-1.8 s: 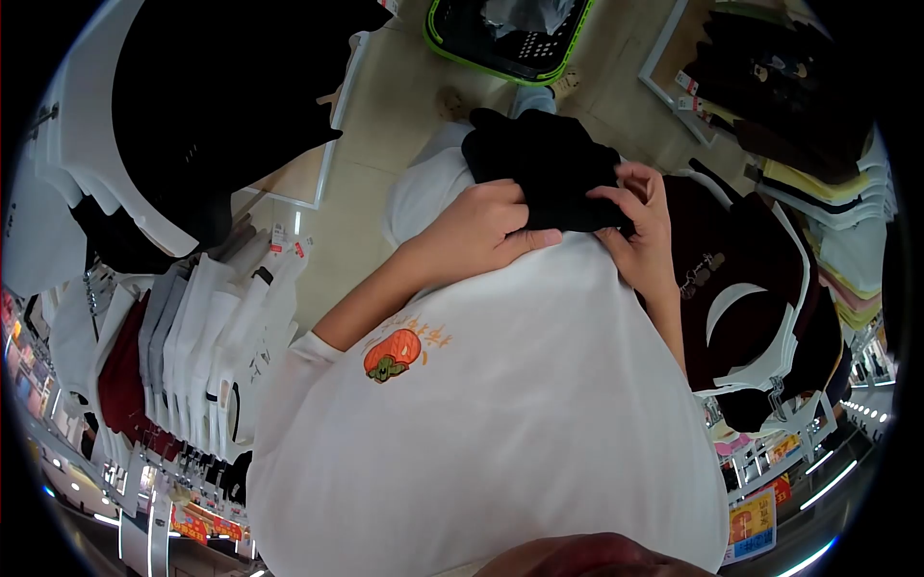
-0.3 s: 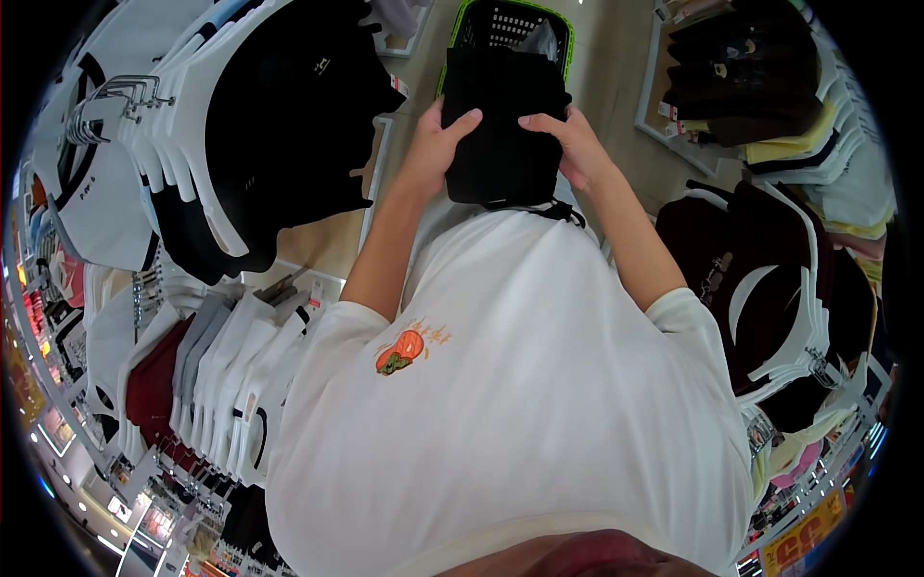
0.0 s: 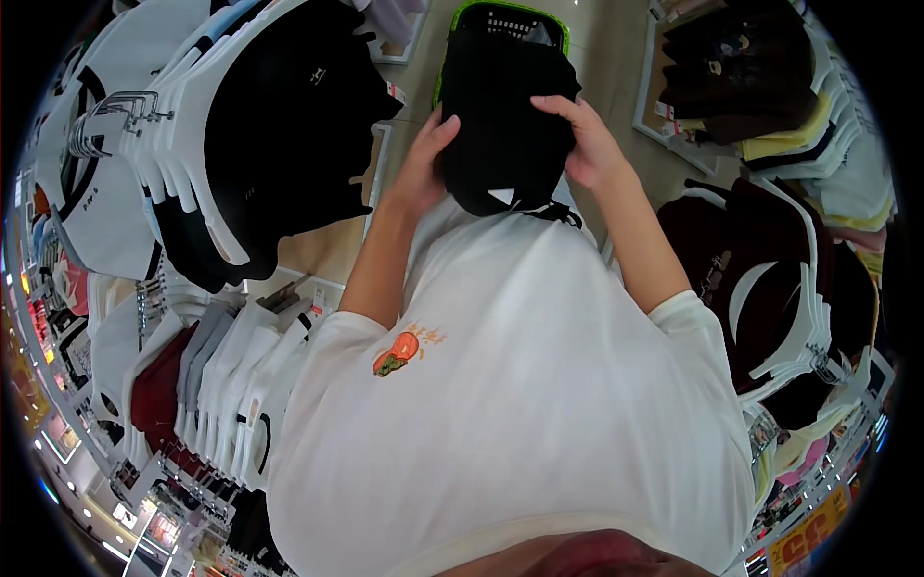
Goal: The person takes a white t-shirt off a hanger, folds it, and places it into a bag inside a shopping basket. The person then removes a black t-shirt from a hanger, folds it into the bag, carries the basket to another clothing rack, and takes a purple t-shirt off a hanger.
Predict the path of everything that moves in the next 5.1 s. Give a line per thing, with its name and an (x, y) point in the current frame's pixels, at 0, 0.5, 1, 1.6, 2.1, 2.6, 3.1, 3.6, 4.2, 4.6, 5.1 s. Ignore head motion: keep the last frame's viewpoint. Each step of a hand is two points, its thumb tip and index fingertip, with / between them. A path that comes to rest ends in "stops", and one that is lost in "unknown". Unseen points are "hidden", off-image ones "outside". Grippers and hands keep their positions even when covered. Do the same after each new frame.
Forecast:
black t-shirt: (505, 123) (498, 102) (493, 157) (503, 173) (512, 158) (506, 182) (514, 203) (514, 188) (499, 180) (501, 176) (518, 167)
left hand: (460, 119)/(472, 101) (481, 127)/(477, 108) (491, 192)/(496, 154) (508, 279)/(521, 224) (460, 227)/(461, 209) (497, 255)/(496, 243) (515, 274)/(500, 260) (454, 194)/(458, 146) (431, 163)/(455, 171) (471, 191)/(481, 198) (487, 217)/(473, 200)
right hand: (539, 101)/(528, 94) (529, 114)/(521, 97) (541, 168)/(523, 133) (494, 107)/(471, 85) (522, 123)/(494, 126) (511, 149)/(496, 140) (539, 174)/(514, 181) (520, 165)/(502, 171) (525, 168)/(520, 161) (544, 159)/(522, 161) (541, 153)/(514, 156)

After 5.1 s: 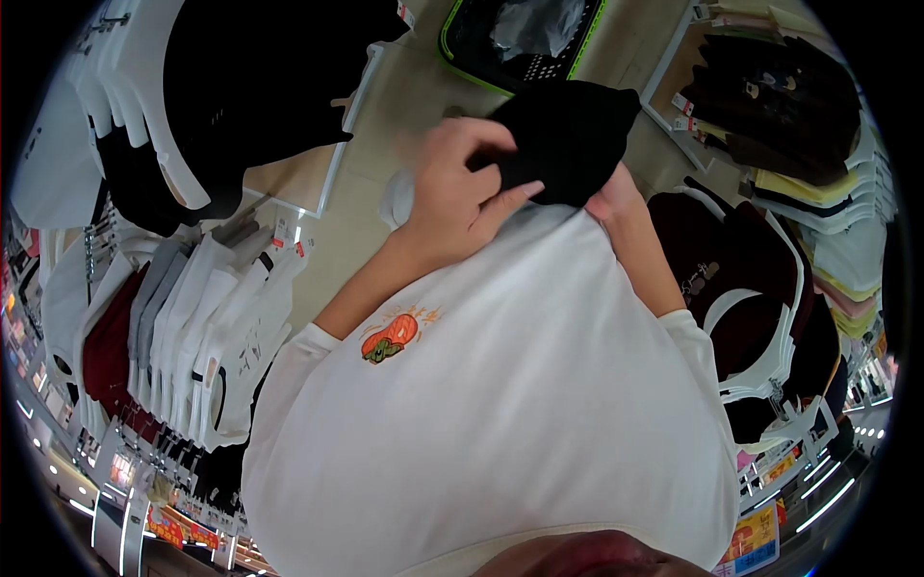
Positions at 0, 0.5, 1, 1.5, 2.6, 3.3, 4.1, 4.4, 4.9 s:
black t-shirt: (563, 140) (559, 180) (568, 151) (525, 176) (546, 12) (463, 120) (521, 51) (541, 51) (602, 21)
left hand: (524, 193)/(510, 168) (514, 271)/(497, 255) (543, 295)/(568, 231) (539, 253)/(515, 247) (431, 57)/(458, 71) (500, 47)/(503, 50) (519, 28)/(536, 28) (531, 40)/(543, 44) (599, 6)/(582, 15)
right hand: (586, 129)/(550, 121) (580, 113)/(570, 89) (571, 79)/(573, 28) (529, 152)/(509, 125) (584, 39)/(569, 26) (514, 187)/(519, 153) (548, 51)/(548, 32) (560, 55)/(564, 34) (617, 24)/(606, 19)

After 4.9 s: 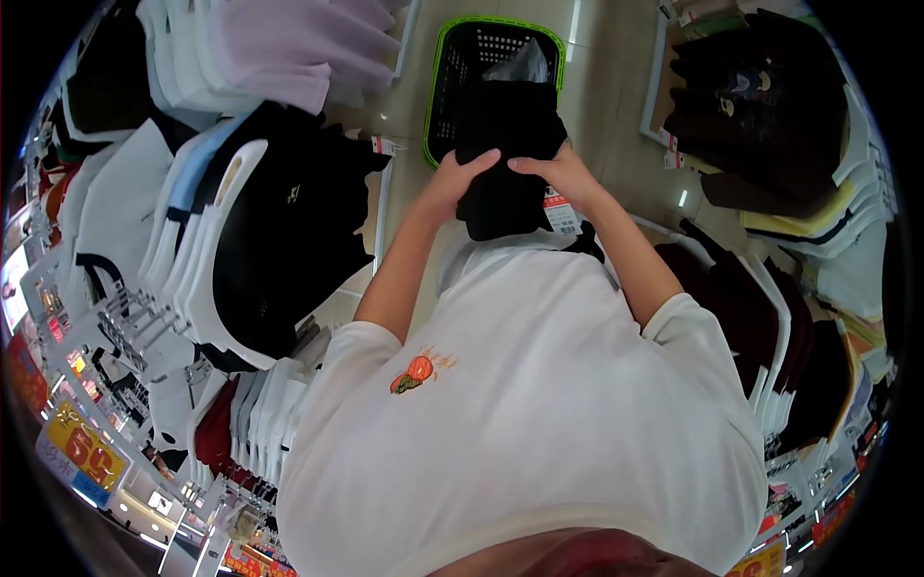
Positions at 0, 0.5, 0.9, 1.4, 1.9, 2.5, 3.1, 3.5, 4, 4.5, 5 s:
black t-shirt: (508, 156) (562, 98) (533, 100) (500, 87) (506, 102) (502, 101) (501, 97) (501, 103) (492, 84) (494, 60) (502, 47)
translucent plastic bag: (518, 63) (521, 68) (506, 74) (496, 80) (491, 85) (493, 83) (502, 89) (505, 88) (509, 91) (516, 51) (519, 33)
black shopping basket with green rim: (494, 79) (494, 79) (494, 79) (494, 79) (494, 79) (494, 79) (494, 79) (494, 79) (487, 94) (496, 61) (501, 43)
left hand: (494, 150)/(496, 146) (532, 110)/(504, 100) (507, 100)/(502, 100) (491, 117)/(489, 115) (485, 121)/(483, 119) (482, 115)/(479, 114) (508, 136)/(503, 137) (514, 131)/(504, 134) (480, 174)/(450, 193) (501, 133)/(468, 135) (513, 212)/(506, 210)
right hand: (516, 162)/(517, 143) (567, 103)/(587, 84) (540, 101)/(544, 91) (503, 84)/(502, 85) (507, 98)/(506, 104) (503, 122)/(502, 111) (510, 126)/(508, 113) (499, 128)/(503, 114) (547, 100)/(561, 67) (552, 77)/(572, 56) (552, 65)/(569, 72)

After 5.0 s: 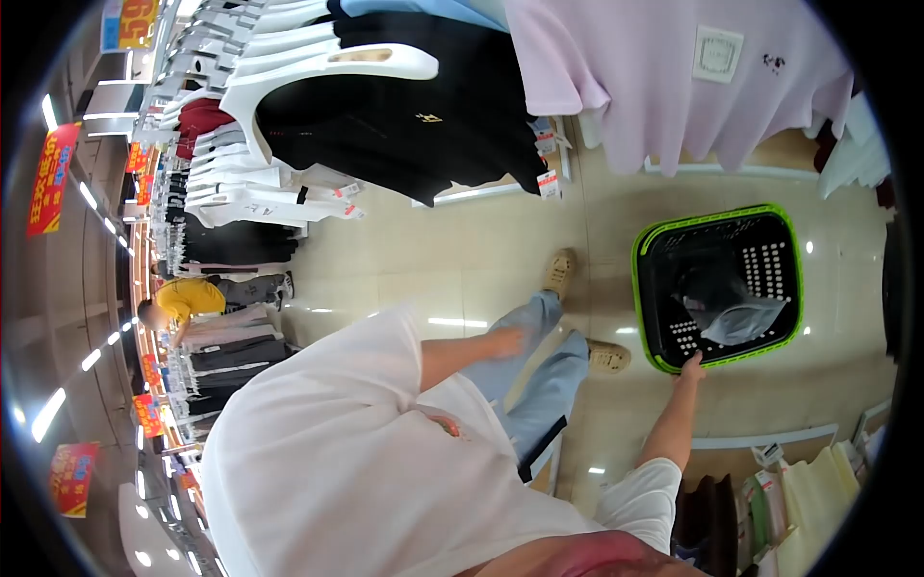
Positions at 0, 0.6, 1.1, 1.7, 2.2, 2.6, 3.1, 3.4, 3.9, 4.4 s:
light purple t-shirt: (679, 75) (679, 75) (679, 75) (715, 102) (695, 119) (663, 118) (655, 109) (665, 107) (649, 94) (619, 114)
left hand: (527, 349)/(529, 339) (498, 358)/(495, 345) (557, 288)/(562, 258) outside outside outside outside outside outside (577, 1)/outside
right hand: (701, 347)/(697, 365) (662, 355)/(662, 356) (652, 427)/(649, 424) unknown

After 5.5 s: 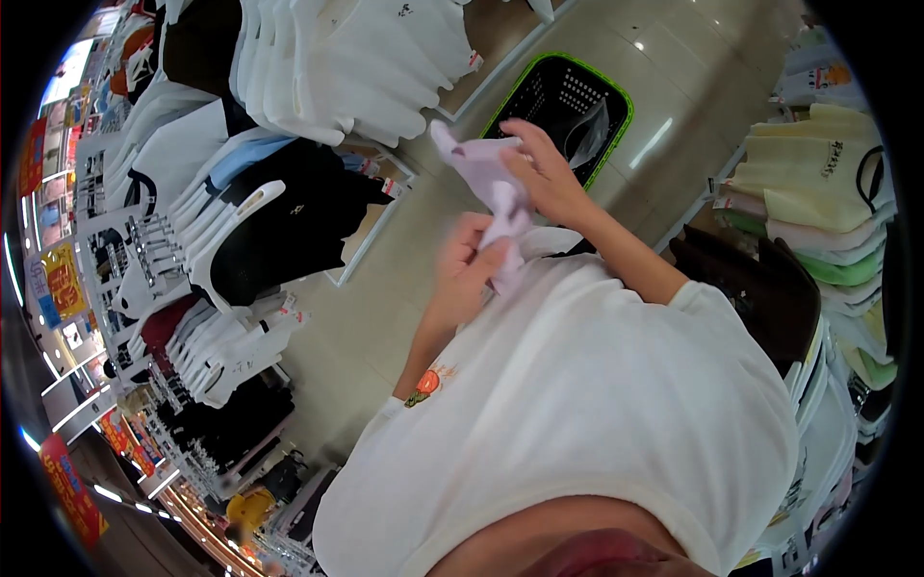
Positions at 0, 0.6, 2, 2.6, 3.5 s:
light purple t-shirt: (495, 195) (520, 219) (506, 205) (504, 223) (500, 238)
left hand: (503, 241)/(503, 228) (529, 224)/(525, 206) (415, 266)/(423, 257) (438, 274)/(442, 255) (418, 304)/(423, 295)
right hand: (507, 154)/(500, 134) (536, 237)/(512, 198) (657, 262)/(621, 229) (593, 254)/(578, 237) (621, 289)/(628, 279)

